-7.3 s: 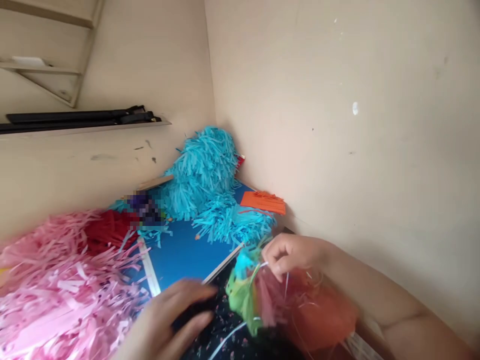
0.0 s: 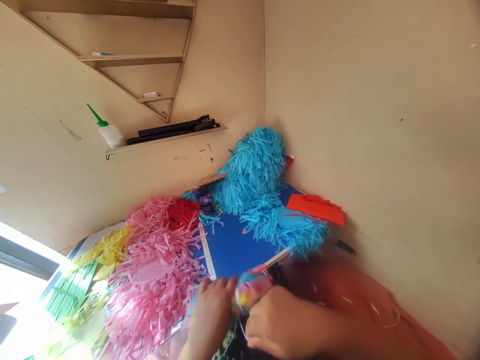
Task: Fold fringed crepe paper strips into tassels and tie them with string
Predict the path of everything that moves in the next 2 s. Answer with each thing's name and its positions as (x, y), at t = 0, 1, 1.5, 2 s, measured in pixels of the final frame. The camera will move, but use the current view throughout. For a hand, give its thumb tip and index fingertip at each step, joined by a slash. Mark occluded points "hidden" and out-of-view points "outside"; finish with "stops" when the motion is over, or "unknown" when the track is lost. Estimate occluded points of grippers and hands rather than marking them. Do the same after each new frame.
multicolored paper tassel bunch with string: (246, 295) (225, 304) (269, 330) (247, 267)
left hand: (231, 295)/(240, 281) (227, 288)/(234, 283) (249, 307)/(249, 301) unknown
right hand: (248, 332)/(253, 333) (241, 256)/(240, 256) (232, 307)/(233, 312) (232, 243)/(229, 238)

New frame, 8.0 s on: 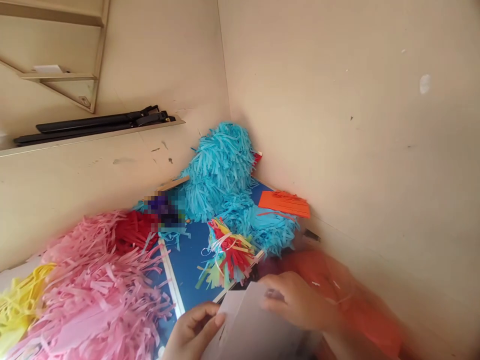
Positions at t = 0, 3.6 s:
white printed cardboard package: (247, 325) (294, 316)
left hand: (222, 308)/(224, 321) (259, 308)/(258, 310)
right hand: (262, 302)/(255, 292) (284, 346)/(277, 337)

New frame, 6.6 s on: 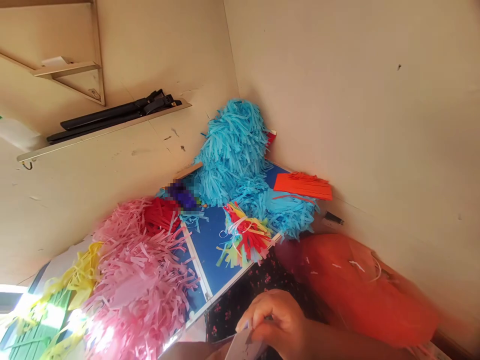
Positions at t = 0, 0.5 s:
white printed cardboard package: (241, 347) (246, 318)
right hand: (247, 336)/(252, 334) (278, 288)/(284, 295)

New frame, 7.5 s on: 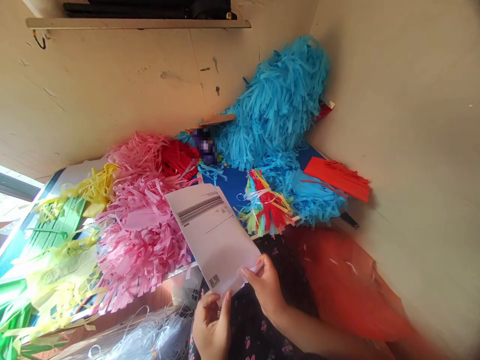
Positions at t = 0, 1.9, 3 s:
white printed cardboard package: (214, 238) (225, 331) (262, 277)
left hand: (229, 295)/(218, 299) (185, 328)/(185, 328) (244, 241)/(247, 249)
right hand: (243, 269)/(255, 268) outside/(252, 317) (259, 235)/(254, 238)

